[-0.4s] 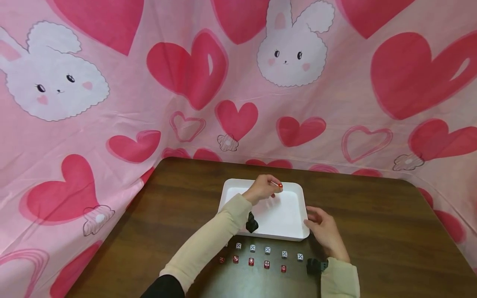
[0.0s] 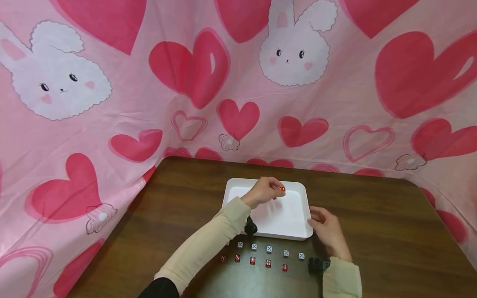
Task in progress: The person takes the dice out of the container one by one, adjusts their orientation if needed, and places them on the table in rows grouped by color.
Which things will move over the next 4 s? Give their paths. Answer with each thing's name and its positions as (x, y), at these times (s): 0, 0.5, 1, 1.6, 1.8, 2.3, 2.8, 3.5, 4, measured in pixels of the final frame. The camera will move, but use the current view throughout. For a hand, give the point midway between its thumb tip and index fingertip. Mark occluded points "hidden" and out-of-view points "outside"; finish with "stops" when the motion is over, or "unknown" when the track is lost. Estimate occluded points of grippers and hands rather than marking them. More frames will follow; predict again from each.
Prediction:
red die: (283, 189) (286, 201) (294, 224) (300, 245) (302, 251) (303, 260) (303, 267) stops
left hand: (285, 193) (289, 206) (295, 229) (302, 252) (303, 258) (304, 268) (303, 273) (303, 276) (302, 277)

